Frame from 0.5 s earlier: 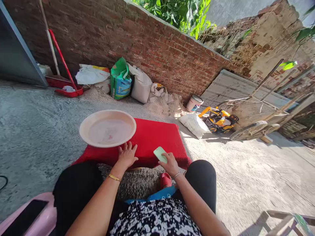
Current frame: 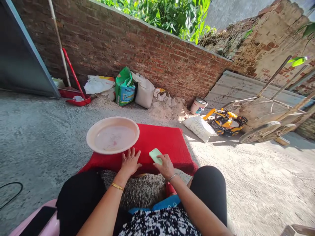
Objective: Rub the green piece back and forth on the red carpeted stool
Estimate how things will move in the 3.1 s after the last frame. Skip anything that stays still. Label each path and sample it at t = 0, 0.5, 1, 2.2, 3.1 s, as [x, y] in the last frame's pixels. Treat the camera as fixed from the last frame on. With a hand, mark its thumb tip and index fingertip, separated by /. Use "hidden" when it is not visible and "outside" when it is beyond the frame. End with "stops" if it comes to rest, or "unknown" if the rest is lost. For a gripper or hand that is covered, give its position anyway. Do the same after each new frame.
light green scrub brush: [157, 156] [187, 156] [161, 163] [174, 167] [163, 152]
right hand: [157, 163]/[158, 157] [182, 159]/[186, 157] [161, 171]/[162, 161] [170, 172]/[176, 163] [162, 158]/[165, 153]

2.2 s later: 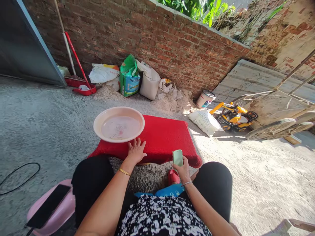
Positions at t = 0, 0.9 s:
light green scrub brush: [178, 158] [168, 143]
right hand: [174, 162]/[180, 155] [166, 149]/[169, 145]

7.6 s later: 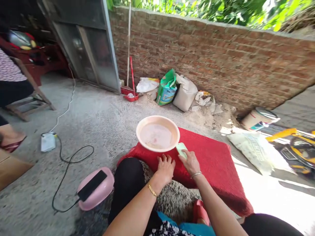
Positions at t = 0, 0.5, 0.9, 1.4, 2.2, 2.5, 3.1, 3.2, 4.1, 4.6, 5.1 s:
light green scrub brush: [182, 150] [184, 149] [186, 147] [221, 156] [200, 149] [213, 151] [202, 151] [218, 154] [224, 159] [195, 153] [208, 153]
left hand: [173, 174]/[174, 160] [183, 172]/[183, 163] [180, 164]/[179, 162] [181, 161]/[182, 154] [183, 160]/[183, 151] unknown

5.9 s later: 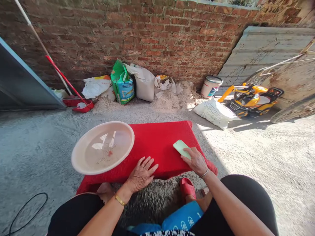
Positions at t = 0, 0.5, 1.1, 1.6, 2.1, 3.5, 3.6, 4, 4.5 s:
light green scrub brush: [182, 148] [188, 142] [176, 137] [153, 137] [194, 132] [152, 126] [164, 124] [200, 131] [143, 145]
right hand: [183, 155]/[184, 149] [187, 147]/[189, 143] [176, 142]/[178, 138] [153, 143]/[155, 138] [191, 135]/[196, 134] [151, 131]/[154, 128] [162, 129]/[165, 126] [199, 133]/[201, 134] [142, 152]/[144, 146]

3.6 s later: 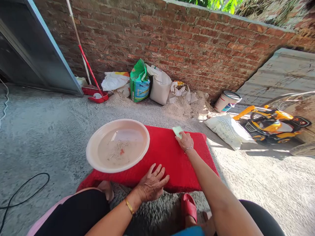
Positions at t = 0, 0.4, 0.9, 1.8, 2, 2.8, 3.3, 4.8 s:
light green scrub brush: [178, 132] [217, 148] [155, 150] [195, 161] [215, 169] [218, 179] [224, 183] [219, 166]
left hand: [163, 189]/[169, 177] [163, 188]/[168, 176] [162, 187]/[169, 178] [164, 190]/[166, 186] [159, 186]/[163, 172] [155, 182]/[162, 170] stops
right hand: [176, 137]/[179, 134] [215, 150]/[217, 151] [153, 156]/[155, 151] [194, 169]/[197, 164] [211, 173]/[214, 171] [216, 187]/[218, 182] [221, 188]/[223, 185] [217, 171]/[220, 168]

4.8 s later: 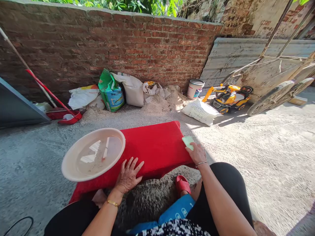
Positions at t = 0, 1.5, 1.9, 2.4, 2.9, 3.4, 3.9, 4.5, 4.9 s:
light green scrub brush: [188, 142] [162, 152] [143, 164] [151, 160] [130, 162] [130, 160] [166, 151] [150, 160] [168, 152]
left hand: [141, 174]/[143, 162] [119, 187]/[121, 174] [110, 188]/[110, 175] [108, 187]/[111, 178] [108, 185]/[112, 177] [107, 185]/[113, 177] [111, 185]/[112, 175] stops
right hand: [187, 147]/[190, 144] [163, 158]/[164, 153] [144, 172]/[146, 165] [149, 169]/[154, 161] [126, 163]/[132, 161] [128, 163]/[132, 158] [165, 153]/[168, 149] [151, 163]/[154, 159] [169, 155]/[171, 151]

